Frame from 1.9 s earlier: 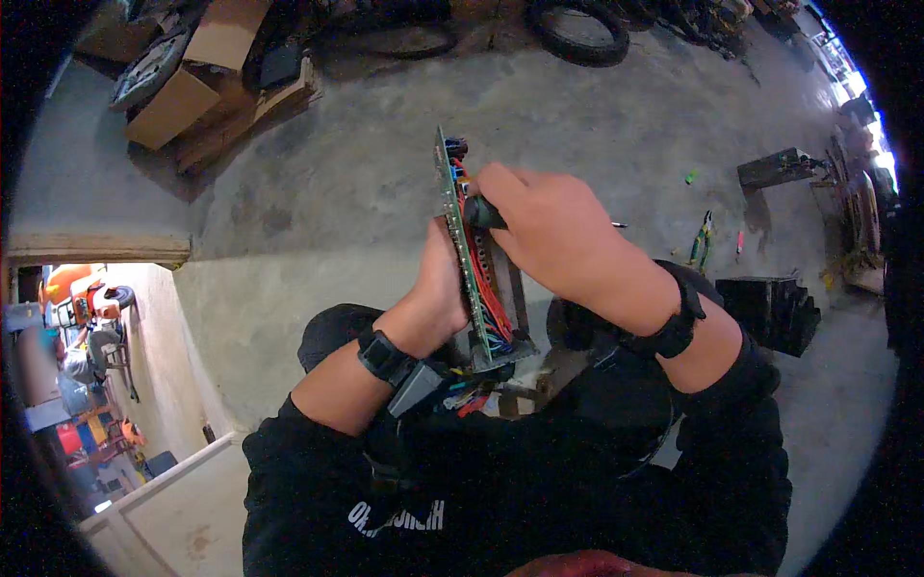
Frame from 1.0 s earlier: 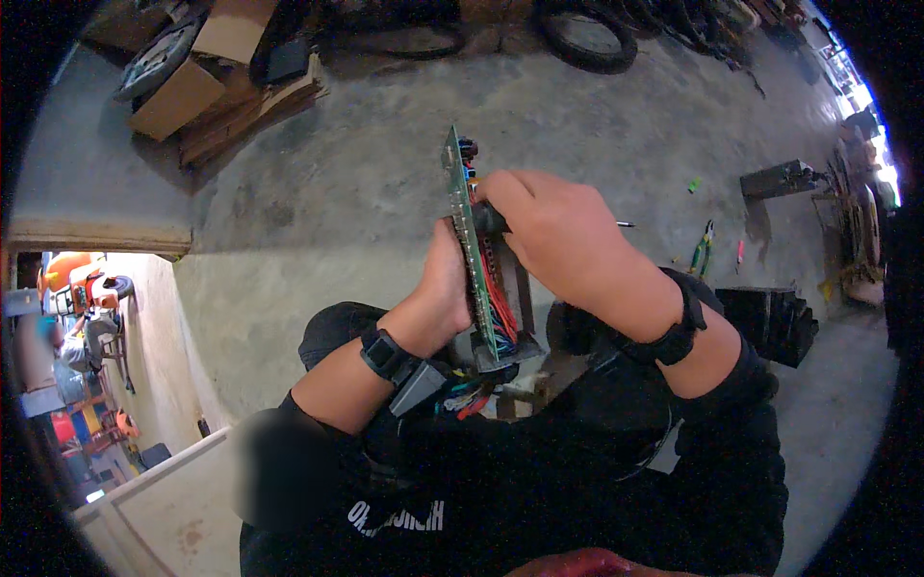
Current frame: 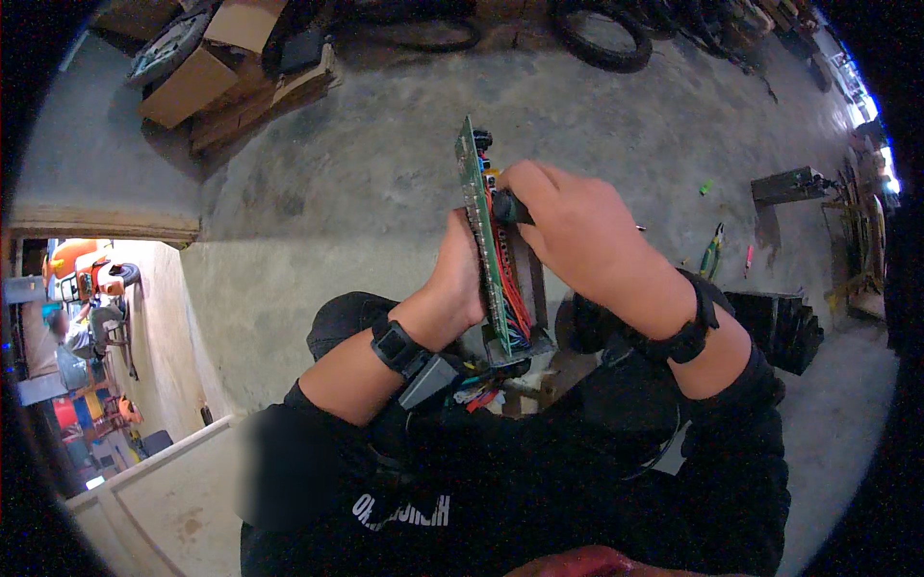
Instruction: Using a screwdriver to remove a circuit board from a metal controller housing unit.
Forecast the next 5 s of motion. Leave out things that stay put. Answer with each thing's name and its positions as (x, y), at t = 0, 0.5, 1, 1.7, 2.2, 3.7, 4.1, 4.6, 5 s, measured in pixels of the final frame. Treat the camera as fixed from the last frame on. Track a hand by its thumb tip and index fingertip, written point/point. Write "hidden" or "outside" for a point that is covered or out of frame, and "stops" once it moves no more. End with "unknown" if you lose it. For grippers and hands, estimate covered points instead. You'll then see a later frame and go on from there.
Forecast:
green circuit board with red wires and metal heat sink: (498, 251) (499, 251) (497, 250) (496, 250) (495, 251) (484, 241) (422, 225) (380, 242) (429, 230)
green-handled screwdriver: (514, 209) (515, 211) (515, 209) (510, 216) (513, 219) (607, 160) hidden hidden hidden
left hand: (476, 194)/(531, 209) (477, 194)/(533, 208) (476, 194)/(531, 209) (474, 193)/(532, 204) (473, 193)/(529, 201) (447, 200)/(507, 213) (368, 185)/(436, 186) (330, 202)/(397, 208) (383, 183)/(452, 192)
right hand: (527, 221)/(514, 187) (533, 220)/(514, 190) (534, 222)/(516, 188) (531, 224)/(511, 191) (524, 227)/(507, 196) (565, 139)/(572, 139) (567, 239)/(572, 240) (529, 263)/(529, 263) (554, 209)/(558, 196)

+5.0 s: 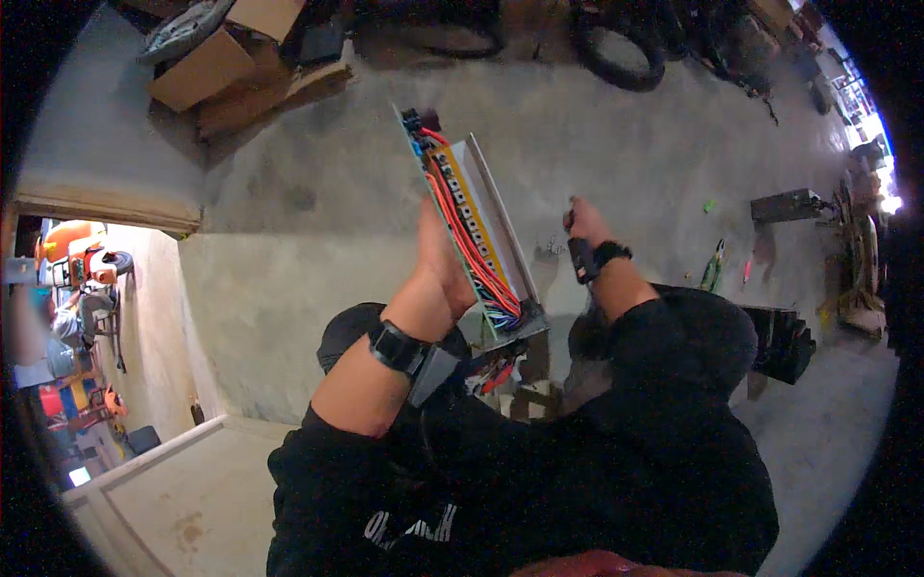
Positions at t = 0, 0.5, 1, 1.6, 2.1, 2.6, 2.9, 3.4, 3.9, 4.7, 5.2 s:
green circuit board with red wires and metal heat sink: (471, 231) (504, 227) (504, 243) (509, 240) (512, 241) (513, 243) (517, 245) (519, 244) (528, 252) stops
green-handled screwdriver: hidden (672, 193) (597, 284) (575, 277) (587, 279) (599, 275) (602, 255) (595, 255) (619, 260) (636, 260) (634, 257)
left hand: (430, 179)/(493, 195) (479, 179)/(537, 203) (491, 190)/(538, 216) (499, 189)/(549, 205) (491, 192)/(551, 217) (490, 196)/(545, 217) (497, 194)/(542, 218) (505, 187)/(555, 204) (508, 194)/(548, 222) (512, 195)/(565, 219) (510, 195)/(568, 218)
right hand: (567, 218)/(571, 207) (740, 198)/(710, 157) (604, 347)/(621, 328) (590, 330)/(598, 313) (599, 335)/(609, 321) (604, 346)/(622, 315) (608, 317)/(627, 287) (600, 317)/(619, 289) (621, 315)/(644, 278) (638, 299)/(652, 259) (622, 285)/(653, 254)

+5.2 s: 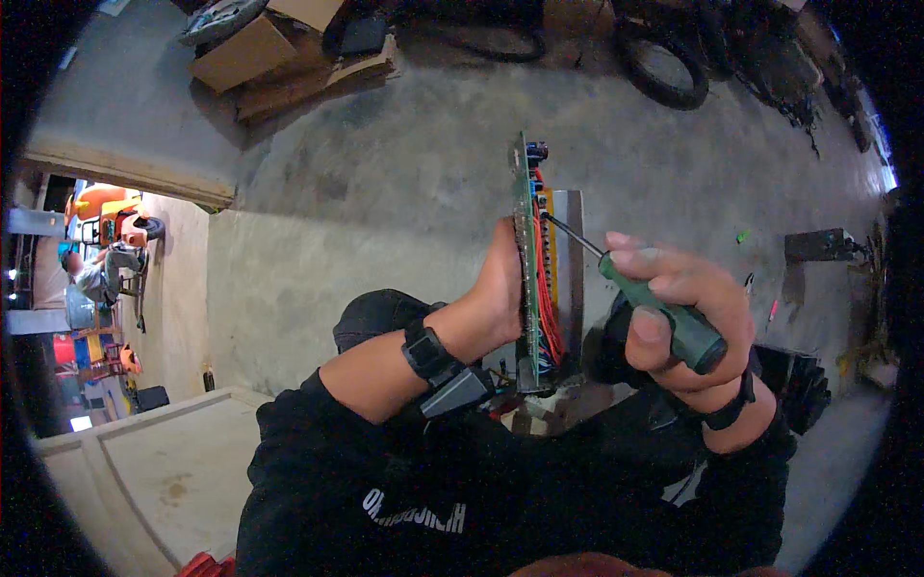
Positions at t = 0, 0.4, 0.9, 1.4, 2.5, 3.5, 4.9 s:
green circuit board with red wires and metal heat sink: (543, 265) (540, 267) (544, 270) (545, 268) (554, 273) (563, 292) (555, 281)
green-handled screwdriver: (632, 287) (646, 279) (640, 284) (643, 286) (668, 209) (670, 211) (662, 228)
left hand: (525, 206)/(584, 235) (527, 209)/(585, 233) (524, 210)/(580, 237) (530, 208)/(587, 239) (571, 217)/(598, 234) (557, 238)/(593, 274) (562, 238)/(592, 252)
right hand: (616, 316)/(652, 286) (658, 344)/(682, 276) (649, 355)/(663, 288) (627, 326)/(661, 290) (649, 244)/(681, 149) (716, 276)/(695, 166) (688, 278)/(693, 211)

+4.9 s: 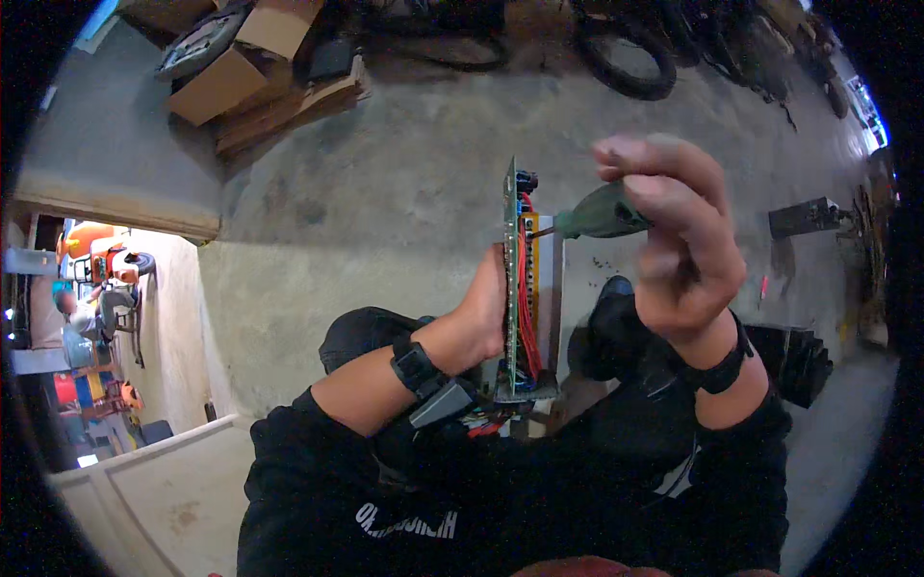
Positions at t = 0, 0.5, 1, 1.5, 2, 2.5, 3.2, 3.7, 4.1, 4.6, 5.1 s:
green circuit board with red wires and metal heat sink: (525, 283) (538, 280) (555, 269) (555, 275) (551, 271) (545, 270) (538, 274) (549, 268) stops
green-handled screwdriver: (592, 216) (575, 248) (607, 239) (593, 241) (599, 226) (573, 237) (575, 239) (598, 235) (604, 229) (585, 235) (598, 244)
left hand: (528, 240)/(560, 249) (532, 239)/(577, 257) stops
right hand: (626, 263)/(624, 194) (655, 286)/(652, 239) (688, 271)/(675, 216) (662, 262)/(653, 213) (641, 264)/(645, 204) (632, 265)/(622, 203) (640, 268)/(625, 221) (664, 247)/(638, 211) (664, 259)/(660, 199) (648, 250)/(630, 204) (658, 269)/(649, 223)

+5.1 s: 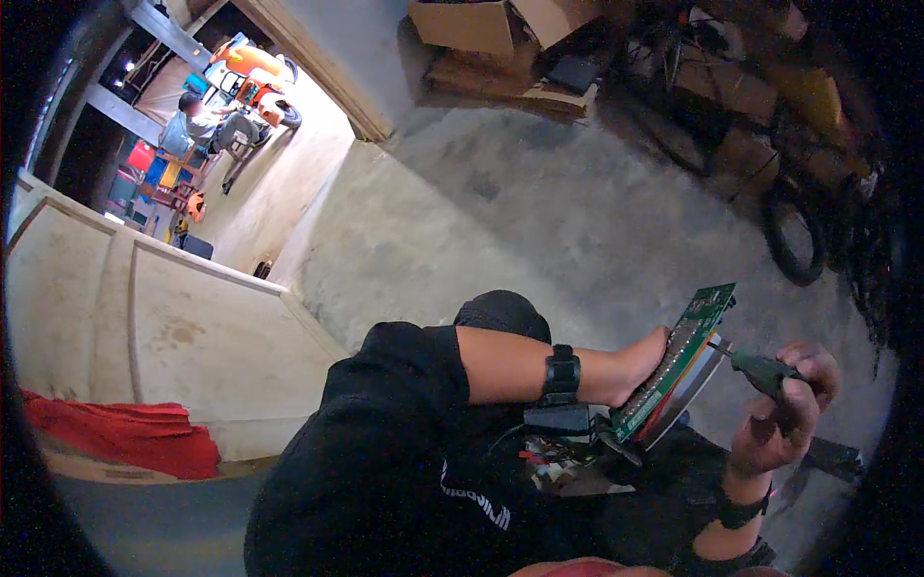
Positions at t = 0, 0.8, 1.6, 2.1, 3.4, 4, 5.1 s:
green circuit board with red wires and metal heat sink: (676, 371) (673, 373) (671, 364) (722, 364) (637, 379) (630, 376) (636, 396)
green-handled screwdriver: (756, 369) (754, 366) (778, 351) (790, 347) (772, 414) (737, 348) (713, 379)
left hand: (681, 328)/(700, 372) (675, 333)/(697, 370) (688, 326)/(714, 361) (722, 318)/(748, 361) (667, 318)/(688, 350) (650, 331)/(669, 365) (651, 360)/(663, 394)
right hand: (776, 407)/(792, 374) (785, 404)/(791, 375) (786, 372)/(817, 354) (812, 359)/(833, 329) (741, 417)/(785, 407) (746, 344)/(778, 301) (716, 386)/(742, 348)

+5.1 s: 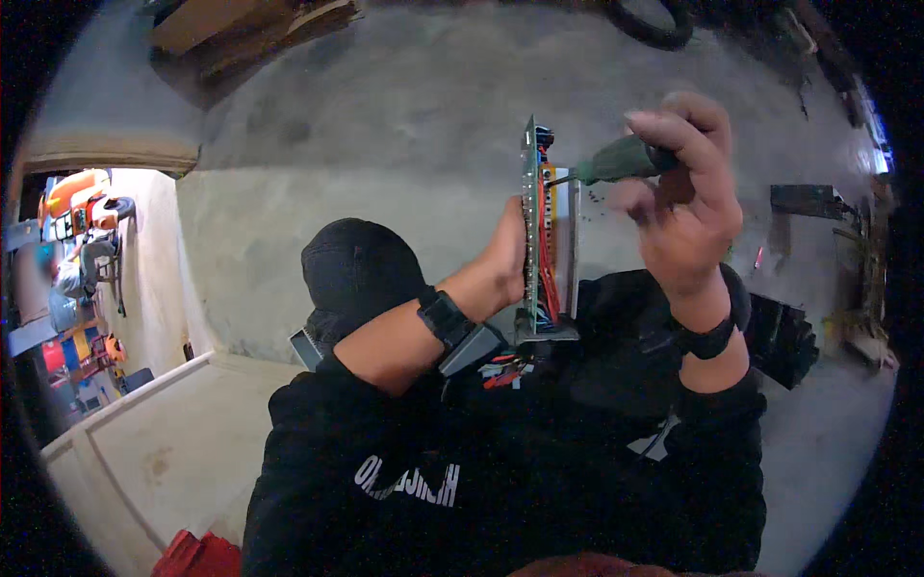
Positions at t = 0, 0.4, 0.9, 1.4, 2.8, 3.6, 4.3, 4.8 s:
green-handled screwdriver: (606, 164) (600, 150) (603, 147) (692, 131) (565, 191) (566, 194) (567, 192) (565, 186)
left hand: (538, 185)/(575, 213) (525, 193)/(562, 216) (530, 186)/(563, 213) (520, 194)/(562, 215) (522, 193)/(559, 213) (530, 195)/(561, 218) (523, 194)/(561, 215) (522, 194)/(562, 211)
right hand: (619, 172)/(624, 106) (624, 163)/(631, 101) (613, 167)/(623, 104) (770, 110)/(756, 67) (570, 197)/(566, 182) (569, 201)/(561, 176) (568, 202)/(559, 170) (565, 201)/(558, 159)

